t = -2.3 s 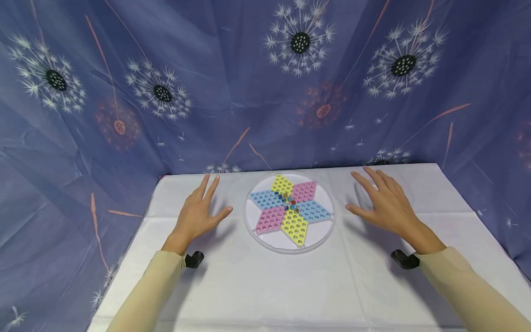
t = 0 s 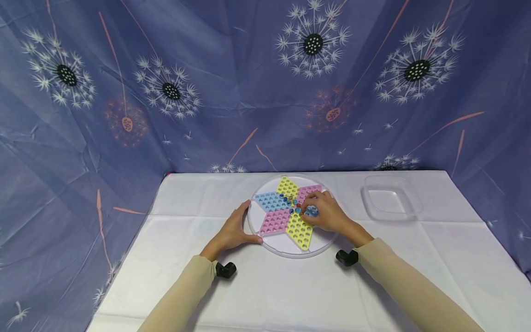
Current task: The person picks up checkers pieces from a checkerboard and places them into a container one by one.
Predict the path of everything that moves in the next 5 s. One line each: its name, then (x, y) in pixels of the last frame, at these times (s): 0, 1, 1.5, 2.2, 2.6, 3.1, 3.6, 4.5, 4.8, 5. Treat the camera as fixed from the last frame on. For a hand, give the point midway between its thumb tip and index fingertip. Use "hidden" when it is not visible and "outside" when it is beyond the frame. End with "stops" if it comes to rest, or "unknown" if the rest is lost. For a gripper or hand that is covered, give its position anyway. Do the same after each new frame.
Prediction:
dark red marble: (302, 214) (305, 206) (311, 185) (314, 177) (330, 175) (359, 175) (378, 178) (375, 192) stops
right hand: (306, 217) (312, 209) (316, 188) (319, 181) (334, 178) (363, 177) (383, 179) (378, 194) stops

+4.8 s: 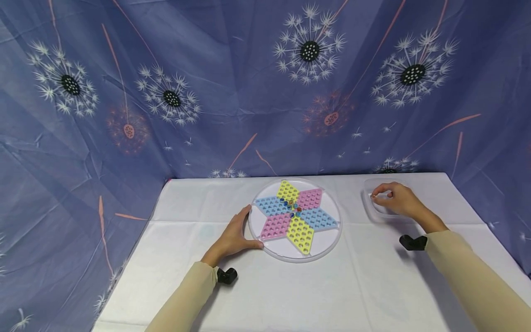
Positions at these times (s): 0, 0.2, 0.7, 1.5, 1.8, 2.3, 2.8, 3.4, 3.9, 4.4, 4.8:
right hand: (377, 198) (377, 198) (378, 196) (380, 194) (380, 189) (380, 184) (372, 176) (357, 174) (344, 175) (328, 180) (319, 185)

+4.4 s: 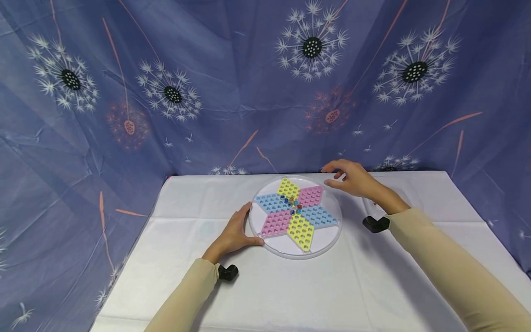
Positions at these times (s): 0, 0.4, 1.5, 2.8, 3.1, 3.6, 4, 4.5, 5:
dark blue marble: (293, 212) (293, 212) (293, 212) (293, 212) (293, 211) (293, 209) (295, 201) (296, 194) (296, 193)
right hand: (329, 178) (320, 182) (300, 204) (297, 213) (297, 214) (298, 212) (300, 203) (301, 196) (301, 196)

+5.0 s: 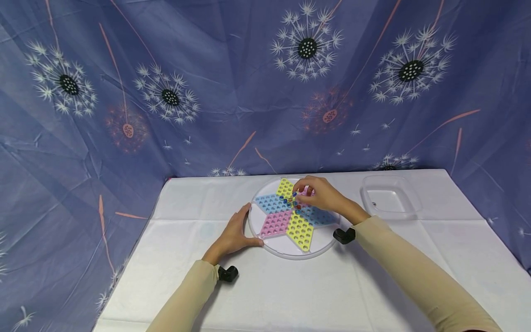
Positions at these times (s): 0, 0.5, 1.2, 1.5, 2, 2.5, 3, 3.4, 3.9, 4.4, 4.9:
dark blue marble: (295, 194) (297, 193) (313, 186) (330, 181) (357, 176) (376, 175) (380, 176) (379, 178) (376, 183) (374, 194) (373, 200)
right hand: (299, 196) (301, 195) (319, 189) (336, 182) (362, 178) (381, 177) (386, 179) (385, 181) (382, 185) (379, 195) (376, 195)

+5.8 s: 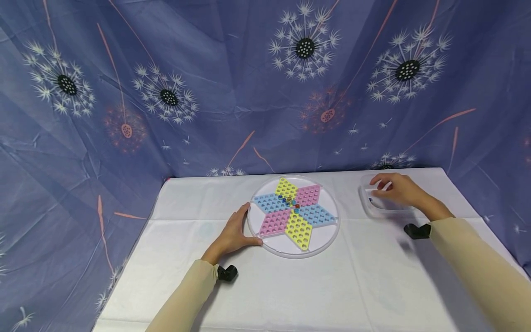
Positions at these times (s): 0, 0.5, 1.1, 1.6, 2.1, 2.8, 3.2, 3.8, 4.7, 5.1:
right hand: (376, 190) (376, 185) (365, 177) (348, 174) (332, 176) (310, 188) (301, 194) (299, 209) (299, 214) (299, 214)

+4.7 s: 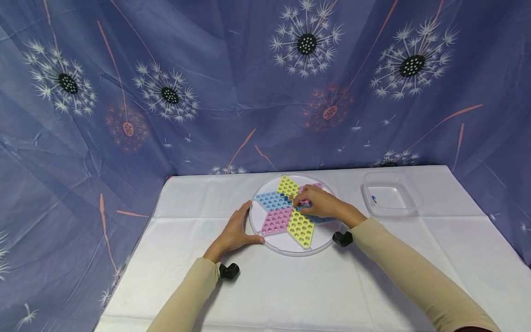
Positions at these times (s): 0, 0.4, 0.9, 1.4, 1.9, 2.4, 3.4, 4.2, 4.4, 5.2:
light blue marble: (298, 208) (298, 208) (298, 207) (297, 193) (297, 183) (297, 183) (331, 179) (374, 176) (379, 176) (376, 181)
right hand: (301, 212) (301, 212) (301, 210) (301, 196) (302, 184) (302, 184) (334, 180) (379, 176) (384, 176) (380, 182)

